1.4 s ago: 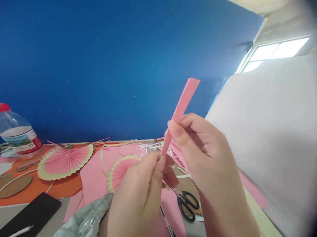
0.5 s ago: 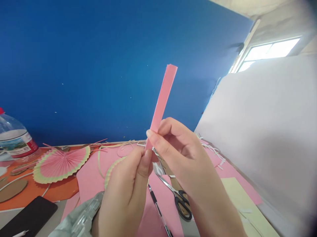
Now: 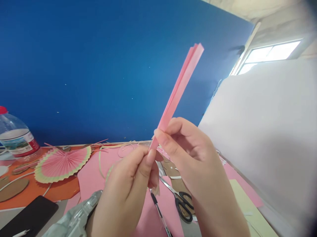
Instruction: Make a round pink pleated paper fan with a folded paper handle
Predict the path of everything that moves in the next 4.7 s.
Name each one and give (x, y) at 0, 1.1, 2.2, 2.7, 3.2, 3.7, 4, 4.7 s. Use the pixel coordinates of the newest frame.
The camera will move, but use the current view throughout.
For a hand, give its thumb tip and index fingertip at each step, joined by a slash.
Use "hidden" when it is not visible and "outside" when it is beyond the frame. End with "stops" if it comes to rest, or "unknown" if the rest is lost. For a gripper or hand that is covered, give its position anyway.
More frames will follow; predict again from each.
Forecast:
folded pink paper strip: (166, 118) (167, 104) (200, 153) (188, 155) (176, 155) (172, 130) (151, 141) (136, 149)
left hand: (151, 151)/(156, 176) (151, 147)/(159, 155) (170, 171)/(163, 193) (155, 156)/(161, 171) (166, 160)/(156, 188) (154, 151)/(153, 174) (146, 151)/(144, 181) (127, 138)/(134, 150)
right hand: (156, 131)/(165, 148) (153, 131)/(148, 141) (224, 110)/(236, 119) (212, 109)/(223, 120) (215, 108)/(210, 123) (165, 127)/(158, 138) (148, 137)/(155, 163) (141, 148)/(153, 164)

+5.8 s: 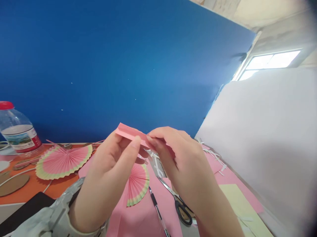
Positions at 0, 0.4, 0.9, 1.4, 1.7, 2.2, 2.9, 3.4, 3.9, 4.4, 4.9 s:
folded pink paper strip: (148, 142) (149, 141) (149, 141) (136, 134) (144, 135) (139, 144) (147, 144) (149, 155) (150, 162) stops
left hand: (141, 136)/(145, 139) (147, 140)/(150, 145) (150, 143)/(149, 146) (139, 139)/(144, 136) (136, 130)/(143, 132) (135, 130)/(145, 141) (147, 145)/(149, 156) (145, 145)/(144, 164) (146, 150)/(141, 169) (146, 148)/(140, 169) (147, 149)/(144, 168)
right hand: (157, 141)/(149, 149) (160, 139)/(149, 146) (159, 139)/(150, 145) (147, 147)/(140, 136) (145, 151)/(134, 130) (158, 147)/(149, 149) (156, 142)/(154, 152) (157, 146)/(166, 165) (155, 146)/(166, 164) (155, 150)/(168, 168) (157, 152)/(169, 169)

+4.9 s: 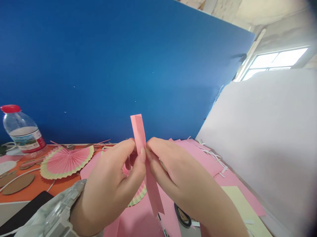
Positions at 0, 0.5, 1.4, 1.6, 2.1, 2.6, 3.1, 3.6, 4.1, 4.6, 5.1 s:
folded pink paper strip: (147, 165) (147, 168) (145, 160) (144, 157) (142, 149) (145, 149) (143, 145) (143, 145) (140, 138) (140, 134) (137, 128)
left hand: (143, 150)/(140, 169) (143, 151)/(138, 169) (140, 152)/(132, 171) (139, 152)/(131, 173) (137, 155)/(132, 174) (139, 158)/(134, 177) (141, 155)/(135, 174) (138, 157)/(133, 175) (138, 154)/(134, 173) (139, 155)/(134, 173) (140, 154)/(136, 167)
right hand: (153, 153)/(164, 170) (150, 155)/(164, 170) (147, 154)/(163, 169) (148, 157)/(165, 173) (147, 159)/(165, 173) (148, 158)/(166, 174) (148, 157)/(163, 174) (149, 156)/(164, 174) (148, 159)/(165, 177) (147, 158)/(162, 174) (148, 154)/(159, 169)

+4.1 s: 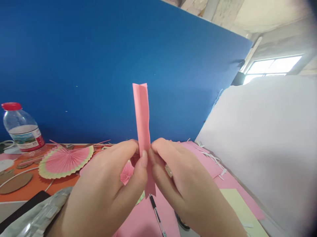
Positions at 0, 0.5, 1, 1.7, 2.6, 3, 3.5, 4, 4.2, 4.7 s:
folded pink paper strip: (144, 138) (144, 133) (141, 128) (135, 130) (142, 118) (143, 117) (145, 110) (142, 107) (142, 98) (141, 98)
left hand: (142, 153)/(137, 172) (142, 154)/(138, 172) (143, 153)/(139, 166) (141, 149)/(140, 168) (142, 155)/(137, 175) (142, 156)/(137, 176) (139, 159)/(134, 180) (139, 158)/(130, 183) (139, 158)/(137, 175) (141, 158)/(133, 182)
right hand: (151, 158)/(169, 176) (151, 157)/(166, 173) (151, 153)/(163, 168) (157, 151)/(165, 173) (150, 156)/(164, 170) (148, 156)/(161, 171) (149, 155)/(162, 171) (150, 157)/(163, 172) (149, 154)/(158, 169) (151, 157)/(161, 173)

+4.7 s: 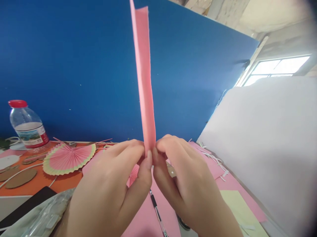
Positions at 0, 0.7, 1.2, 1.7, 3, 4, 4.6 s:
folded pink paper strip: (146, 97) (141, 85) (127, 83) (150, 142) (151, 177) (151, 188) (152, 197)
left hand: (145, 157)/(138, 181) (146, 158)/(142, 175) (145, 156)/(149, 161) (146, 155)/(145, 176) (146, 159)/(140, 183) (147, 158)/(139, 182) (146, 161)/(142, 182)
right hand: (154, 156)/(165, 172) (155, 158)/(164, 174) (156, 158)/(161, 172) (166, 151)/(163, 160) (153, 159)/(173, 176) (155, 159)/(172, 178) (156, 161)/(172, 181)

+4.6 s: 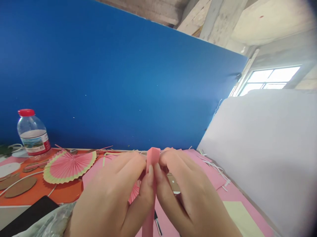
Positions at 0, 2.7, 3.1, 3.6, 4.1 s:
folded pink paper strip: (152, 204) (153, 208) (158, 214) (157, 214) (154, 212)
left hand: (147, 169)/(142, 189) (150, 173)/(151, 195) (152, 174)/(134, 205) (152, 173)/(141, 198) (153, 170)/(146, 190)
right hand: (156, 169)/(170, 189) (166, 170)/(176, 192) (160, 178)/(178, 200) (158, 173)/(170, 194) (161, 176)/(171, 196)

